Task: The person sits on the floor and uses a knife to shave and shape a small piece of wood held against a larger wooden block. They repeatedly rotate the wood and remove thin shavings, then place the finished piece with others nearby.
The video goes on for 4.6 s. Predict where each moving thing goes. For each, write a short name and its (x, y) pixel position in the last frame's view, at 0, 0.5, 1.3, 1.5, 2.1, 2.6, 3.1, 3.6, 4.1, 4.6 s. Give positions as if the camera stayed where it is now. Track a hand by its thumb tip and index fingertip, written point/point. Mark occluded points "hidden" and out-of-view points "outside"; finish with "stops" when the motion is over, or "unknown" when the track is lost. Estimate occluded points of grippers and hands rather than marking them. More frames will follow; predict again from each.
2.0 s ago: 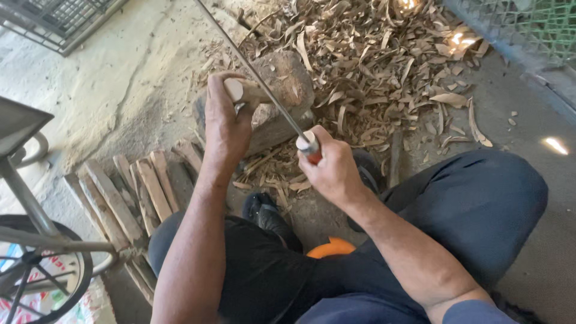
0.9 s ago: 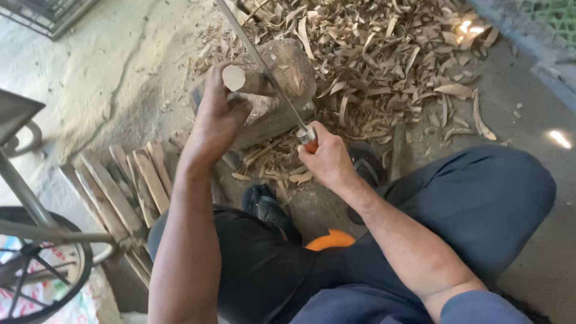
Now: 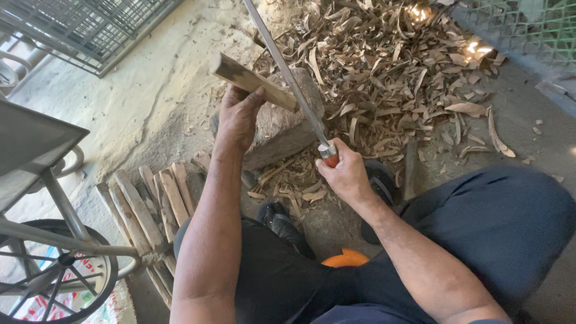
machete with orange handle: (292, 83) (284, 90) (285, 97) (277, 99) (300, 92) (300, 99) (290, 96) (295, 90) (296, 98) (306, 93)
pale shaved wooden stick: (256, 84) (257, 93) (262, 99) (256, 95) (264, 97) (264, 98) (260, 93) (263, 97) stops
left hand: (261, 91)/(254, 74) (252, 95)/(235, 70) (258, 100)/(242, 79) (261, 100)/(242, 80) (257, 99)/(237, 78) (257, 98)/(242, 80) (258, 95)/(242, 76) (256, 94)/(244, 81) stops
right hand: (318, 161)/(327, 156) (310, 159)/(320, 157) (309, 161)/(316, 157) (305, 158)/(311, 155) (315, 154)/(324, 151) (316, 158)/(323, 155) (315, 156)/(324, 154) (320, 154)/(322, 146) (319, 157)/(326, 155) (319, 152)/(327, 150)

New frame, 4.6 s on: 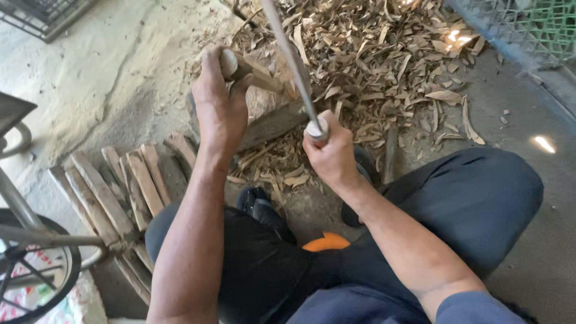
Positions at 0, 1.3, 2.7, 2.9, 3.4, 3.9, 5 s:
machete with orange handle: (294, 70) (283, 92) (250, 76) (268, 68) (241, 71) (251, 71) (293, 86)
pale shaved wooden stick: (252, 74) (247, 77) (251, 79) (245, 77) (253, 81) (253, 80) (235, 24)
left hand: (244, 72)/(229, 51) (239, 79)/(221, 58) (236, 85)/(219, 65) (238, 83)/(220, 64) (244, 86)/(225, 66) (243, 81)/(227, 71) (227, 39)/(224, 3)
right hand: (306, 135)/(314, 132) (306, 138)/(311, 132) (292, 140)/(300, 133) (298, 140)/(305, 131) (295, 149)/(302, 141) (298, 141)/(303, 135) (297, 140)/(302, 134)

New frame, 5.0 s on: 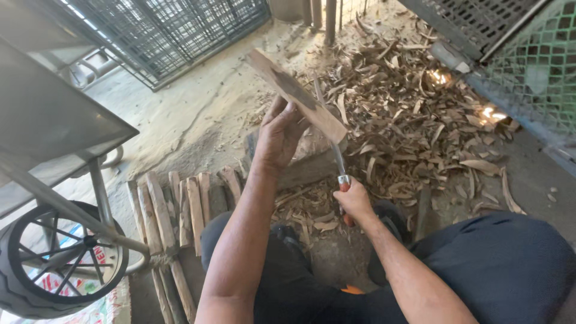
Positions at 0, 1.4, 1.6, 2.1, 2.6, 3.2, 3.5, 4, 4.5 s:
machete with orange handle: (335, 144) (324, 115) (317, 116) (315, 124) (324, 126) (339, 109) (328, 127) (325, 160) (317, 133)
pale shaved wooden stick: (297, 95) (295, 124) (295, 128) (293, 127) (299, 126) (302, 119) (302, 165) (300, 168) (305, 173)
left hand: (290, 104)/(292, 82) (296, 124)/(281, 97) (295, 130)/(286, 114) (296, 133)/(288, 121) (299, 131)/(292, 118) (316, 131)/(309, 113) (306, 154)/(306, 150) (302, 153)/(309, 161) (307, 157)/(315, 167)
right hand: (334, 189)/(338, 184) (330, 186)/(337, 180) (324, 184)/(333, 179) (329, 183)/(335, 176) (335, 190)/(341, 186) (342, 179)/(350, 177) (340, 186)/(346, 181) (335, 189)/(340, 185) (335, 190)/(342, 184)

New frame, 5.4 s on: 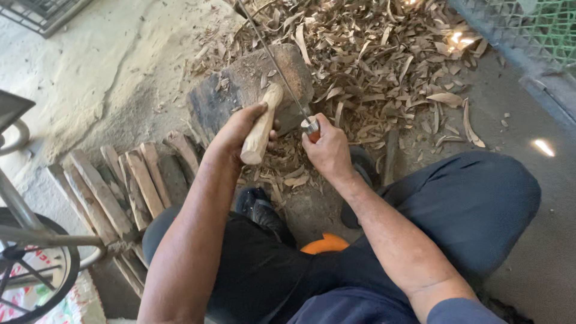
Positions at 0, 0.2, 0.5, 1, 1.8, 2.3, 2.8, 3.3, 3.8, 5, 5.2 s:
machete with orange handle: (279, 72) (301, 112) (289, 78) (298, 66) (323, 69) (341, 101) (332, 89) (322, 76) (311, 62) (280, 75) (277, 73)
pale shaved wooden stick: (263, 123) (265, 125) (262, 114) (67, 192) (114, 216) (127, 234) (143, 278) (155, 270) (152, 262) stops
knotty bark-covered stick: (215, 149) (215, 149) (215, 149) (215, 149) (215, 149) (215, 149) (215, 149) (215, 149) (209, 141) (137, 13) (190, 23)
left hand: (262, 104)/(273, 112) (265, 105)/(274, 114) (275, 87)/(278, 94) (83, 177)/(66, 153) (143, 211)/(121, 206) (155, 224)/(135, 218) (170, 272)/(145, 273) (186, 267)/(171, 264) (222, 152)/(198, 146) (148, 42)/outside (196, 44)/outside
right hand: (307, 136)/(312, 130) (311, 140)/(314, 133) (303, 142)/(308, 134) (316, 139)/(323, 136) (339, 137)/(348, 132) (341, 139)/(351, 137) (340, 146)/(349, 144) (339, 143)/(349, 141) (333, 138)/(342, 133) (281, 126)/(289, 124) (279, 131)/(285, 124)

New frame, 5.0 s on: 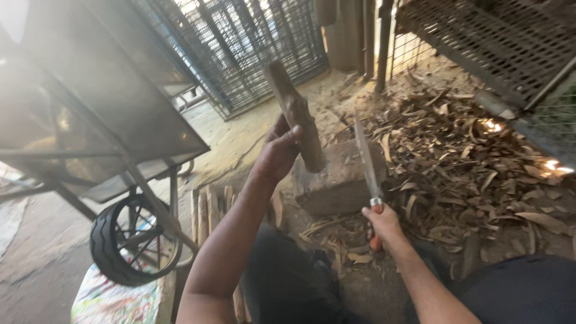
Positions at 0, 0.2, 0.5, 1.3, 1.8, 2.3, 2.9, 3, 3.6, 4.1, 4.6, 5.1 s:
machete with orange handle: (368, 167) (366, 164) (368, 163) (373, 146) (368, 133) (349, 142) (418, 122) (455, 120) (352, 136) (483, 104) (454, 106) (425, 116)
knotty bark-covered stick: (296, 117) (320, 124) (336, 140) (338, 159) (330, 147) (337, 151) (341, 147) (341, 148) (325, 152) (362, 183) (356, 181) (347, 155)
left hand: (298, 129)/(300, 106) (320, 133)/(315, 103) (331, 142)/(336, 122) (335, 156)/(346, 148) (342, 158)/(334, 138) (343, 164)/(332, 138) (339, 147)/(331, 128) (339, 147)/(331, 128) (319, 149)/(308, 132) (319, 148)/(332, 132) (315, 148)/(332, 127) (329, 147)/(320, 131)
right hand: (361, 204)/(369, 205) (359, 206)/(365, 203) (362, 210)/(369, 211) (369, 207)/(375, 207) (367, 203)/(375, 199) (361, 210)/(371, 200) (384, 192)/(393, 196) (385, 186)/(391, 196) (362, 217)/(369, 211) (429, 183)/(441, 181) (419, 189)/(429, 184) (409, 191)/(420, 190)

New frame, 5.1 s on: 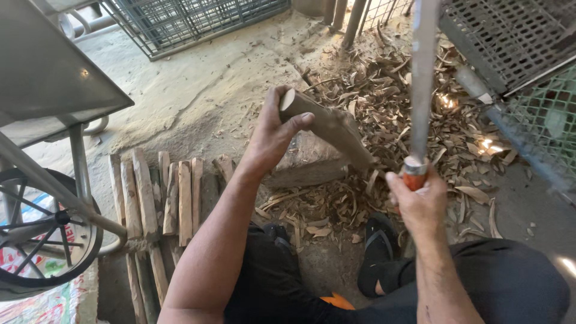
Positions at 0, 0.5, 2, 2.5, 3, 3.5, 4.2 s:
machete with orange handle: (421, 90) (317, 105) (326, 116) (352, 110) (331, 113) (310, 130) (367, 104)
knotty bark-covered stick: (328, 129) (306, 120) (322, 125) (327, 126) (328, 131) (312, 149) (319, 103)
left hand: (308, 118)/(295, 93) (296, 116)/(294, 97) (308, 115)/(308, 94) (317, 131)/(319, 114) (311, 144)/(317, 124) (315, 133)/(325, 145) (330, 120)/(314, 83)
right hand: (389, 174)/(401, 174) (329, 190)/(342, 179) (333, 186)/(337, 183) (350, 215)/(356, 196) (334, 199)/(342, 189) (331, 205)/(337, 196) (354, 194)/(366, 189)

